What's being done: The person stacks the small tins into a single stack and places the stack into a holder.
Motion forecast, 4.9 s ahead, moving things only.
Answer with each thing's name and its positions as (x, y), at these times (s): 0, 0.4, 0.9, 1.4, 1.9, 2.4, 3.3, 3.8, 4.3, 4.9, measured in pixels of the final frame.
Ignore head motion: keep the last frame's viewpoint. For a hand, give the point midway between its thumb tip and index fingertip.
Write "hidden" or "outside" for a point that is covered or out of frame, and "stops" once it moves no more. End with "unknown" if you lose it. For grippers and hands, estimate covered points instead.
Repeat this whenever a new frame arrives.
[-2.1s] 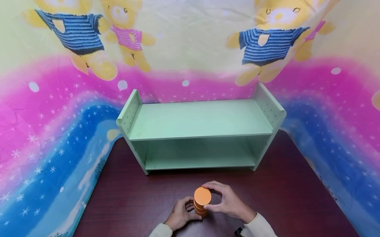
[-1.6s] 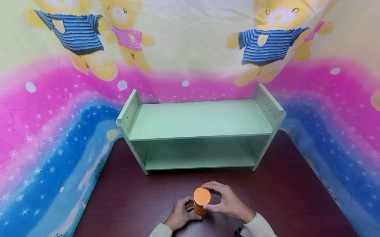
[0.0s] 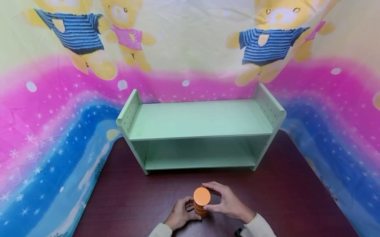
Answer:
right hand: (203, 196) (204, 197) (205, 200) (206, 201) (208, 203) (209, 205) (208, 206) stops

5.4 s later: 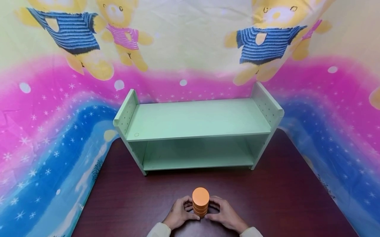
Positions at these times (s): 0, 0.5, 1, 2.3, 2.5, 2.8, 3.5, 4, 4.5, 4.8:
small round orange tin: (201, 197) (201, 197) (201, 197) (201, 197) (201, 197) (201, 196) (202, 193) (203, 188) (204, 182) (204, 179)
stack of orange tins: (200, 211) (200, 211) (200, 211) (200, 210) (200, 210) (201, 209) (202, 206) (202, 202) (203, 197) (203, 194)
left hand: (200, 213) (200, 213) (200, 213) (200, 212) (200, 212) (201, 212) (201, 209) (202, 205) (202, 200) (202, 197)
right hand: (205, 209) (204, 209) (204, 209) (203, 208) (203, 208) (203, 208) (204, 206) (204, 203) (204, 197) (205, 195)

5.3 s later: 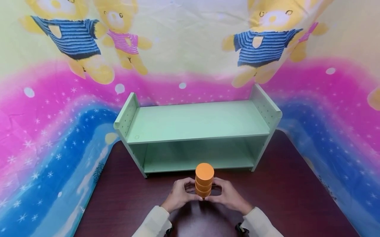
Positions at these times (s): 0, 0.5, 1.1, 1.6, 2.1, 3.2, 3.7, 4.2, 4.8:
small round orange tin: (204, 173) (205, 167) (204, 161) (203, 159) (203, 155) (203, 142) (201, 134) (202, 127) (201, 117)
stack of orange tins: (204, 190) (204, 184) (203, 178) (203, 176) (202, 173) (202, 163) (201, 155) (202, 148) (201, 140)
left hand: (203, 193) (204, 188) (203, 183) (203, 181) (202, 178) (202, 168) (202, 161) (202, 155) (201, 146)
right hand: (205, 191) (206, 187) (205, 181) (206, 179) (205, 176) (204, 167) (203, 159) (204, 154) (204, 146)

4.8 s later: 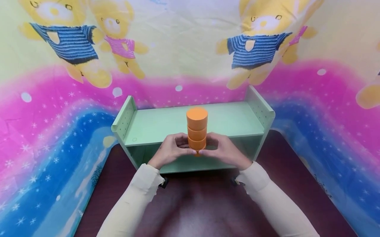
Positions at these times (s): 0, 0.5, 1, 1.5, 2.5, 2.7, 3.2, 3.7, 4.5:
small round orange tin: (197, 118) (195, 110) (195, 105) (194, 102) (192, 100) (193, 99) (192, 98) stops
stack of orange tins: (197, 140) (196, 134) (196, 128) (195, 125) (193, 123) (194, 122) (193, 121) stops
left hand: (198, 147) (197, 140) (197, 135) (196, 131) (195, 127) (195, 127) (194, 125) stops
right hand: (200, 146) (199, 140) (198, 135) (198, 131) (196, 128) (196, 127) (196, 126) stops

